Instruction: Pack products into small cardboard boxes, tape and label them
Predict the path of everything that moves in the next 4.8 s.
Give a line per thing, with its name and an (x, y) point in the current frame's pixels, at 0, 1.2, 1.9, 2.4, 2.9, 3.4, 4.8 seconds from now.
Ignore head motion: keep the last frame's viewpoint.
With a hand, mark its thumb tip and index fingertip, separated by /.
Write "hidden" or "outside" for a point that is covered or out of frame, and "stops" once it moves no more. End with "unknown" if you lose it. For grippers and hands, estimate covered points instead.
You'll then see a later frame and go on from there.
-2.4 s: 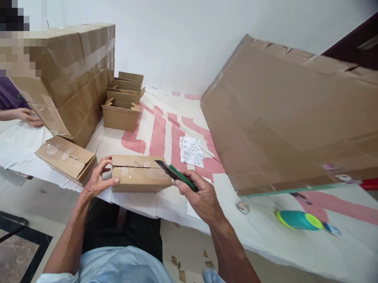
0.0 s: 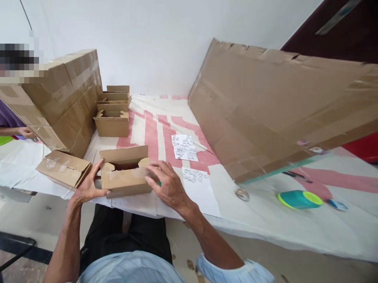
small cardboard box: (125, 175) (130, 175) (130, 175) (129, 181) (135, 181) (135, 185) (134, 181)
red snack packet: hidden hidden (130, 181) (130, 181) (130, 181) (128, 185) (122, 134)
left hand: (110, 191)/(102, 159) (114, 194)/(108, 161) (104, 194)/(107, 163) (115, 197)/(108, 162) (115, 199)/(107, 163) (115, 202)/(108, 165) (106, 131)/(109, 134)
right hand: (149, 175)/(143, 170) (117, 177)/(116, 181) (154, 191)/(146, 188) (149, 193)/(141, 191) (157, 174)/(159, 177) (145, 186)/(145, 186) (147, 130)/(140, 135)

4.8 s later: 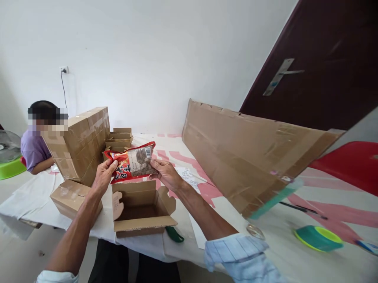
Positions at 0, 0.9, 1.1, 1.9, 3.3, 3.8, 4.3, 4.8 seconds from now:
small cardboard box: (141, 211) (141, 211) (141, 211) (141, 211) (141, 211) (141, 211) (138, 201) (123, 173)
red snack packet: (131, 163) (131, 172) (135, 164) (140, 137) (128, 165) (125, 160) hidden hidden
left hand: (119, 161)/(120, 164) (120, 163)/(118, 168) (123, 161)/(120, 163) (115, 135)/(116, 139) (129, 175)/(129, 171) (134, 164)/(133, 163) unknown
right hand: (149, 161)/(144, 166) (142, 168)/(148, 176) (146, 162)/(149, 169) (159, 140)/(157, 147) (136, 168)/(136, 168) (170, 185)/(164, 185) (160, 183)/(169, 192) (141, 161)/(141, 167)

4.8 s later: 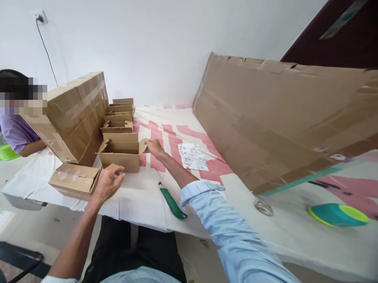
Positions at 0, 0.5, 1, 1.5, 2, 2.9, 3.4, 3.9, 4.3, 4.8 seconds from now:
small cardboard box: (121, 153) (119, 149) (122, 144) (126, 130) (129, 138) stops
green utility knife: (172, 202) (172, 202) (171, 197) (172, 190) (175, 190) (173, 193) (186, 207) (185, 208) (189, 222) (189, 222)
small taped cardboard box: (75, 182) (75, 182) (75, 182) (75, 182) (75, 182) (75, 182) (75, 182) (98, 187) (111, 189) (136, 194)
left hand: (122, 173)/(124, 170) (126, 161)/(119, 158) (127, 159)/(123, 159) (130, 144)/(126, 145) (138, 157)/(136, 151) (130, 191)/(128, 186) (61, 183)/(53, 182) unknown
right hand: (141, 139)/(142, 146) (167, 174)/(165, 173) (170, 203)/(171, 197) (174, 199)/(173, 192) (180, 198)/(181, 192) (174, 202)/(176, 197) (189, 216)/(191, 210) (185, 214)/(188, 208) (162, 200)/(163, 188) (162, 196)/(164, 183)

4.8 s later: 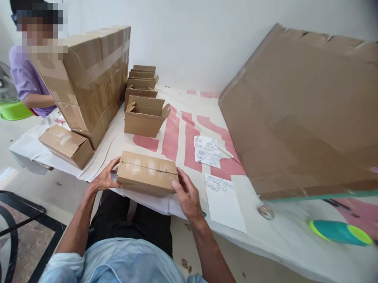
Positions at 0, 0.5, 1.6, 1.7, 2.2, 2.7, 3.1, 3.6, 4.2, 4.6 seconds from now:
small taped cardboard box: (148, 174) (163, 176) (162, 175) (162, 175) (160, 175) (155, 173) (154, 177) stops
left hand: (125, 187)/(124, 157) (142, 198)/(136, 161) (147, 198)/(142, 168) (149, 198)/(143, 168) (148, 199)/(143, 169) (151, 195)/(143, 164) (154, 197)/(147, 163) stops
right hand: (173, 180)/(175, 168) (192, 182)/(189, 175) (194, 182)/(187, 178) (194, 182)/(187, 178) (189, 180)/(181, 176) (162, 161)/(153, 161) (149, 161)/(148, 166) (147, 162)/(147, 167) stops

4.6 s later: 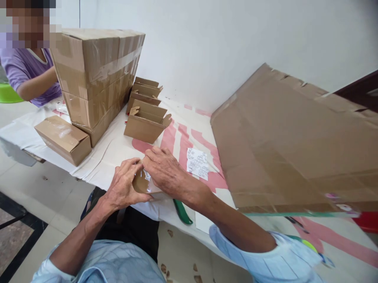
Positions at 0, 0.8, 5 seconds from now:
small white sticker: (147, 175) (147, 176) (223, 192)
right hand: (149, 168)/(147, 171) (148, 164)/(149, 171) (221, 195)/(223, 194)

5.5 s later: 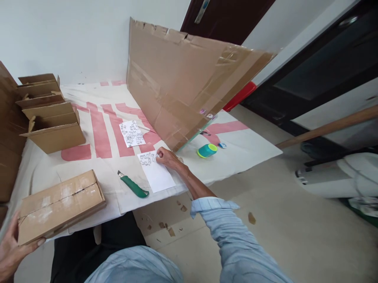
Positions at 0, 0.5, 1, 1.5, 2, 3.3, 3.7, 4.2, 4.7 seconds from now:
small taped cardboard box: hidden (69, 204) (70, 207) (70, 208) (67, 208) (47, 209) (50, 211) stops
right hand: (159, 159)/(159, 156) (159, 160)/(160, 156) (148, 165)/(148, 164) (107, 201)/(101, 198) (116, 198)/(113, 191) (72, 208)/(62, 203) (71, 210)/(63, 211) (71, 210)/(66, 214) (70, 213)/(66, 216)

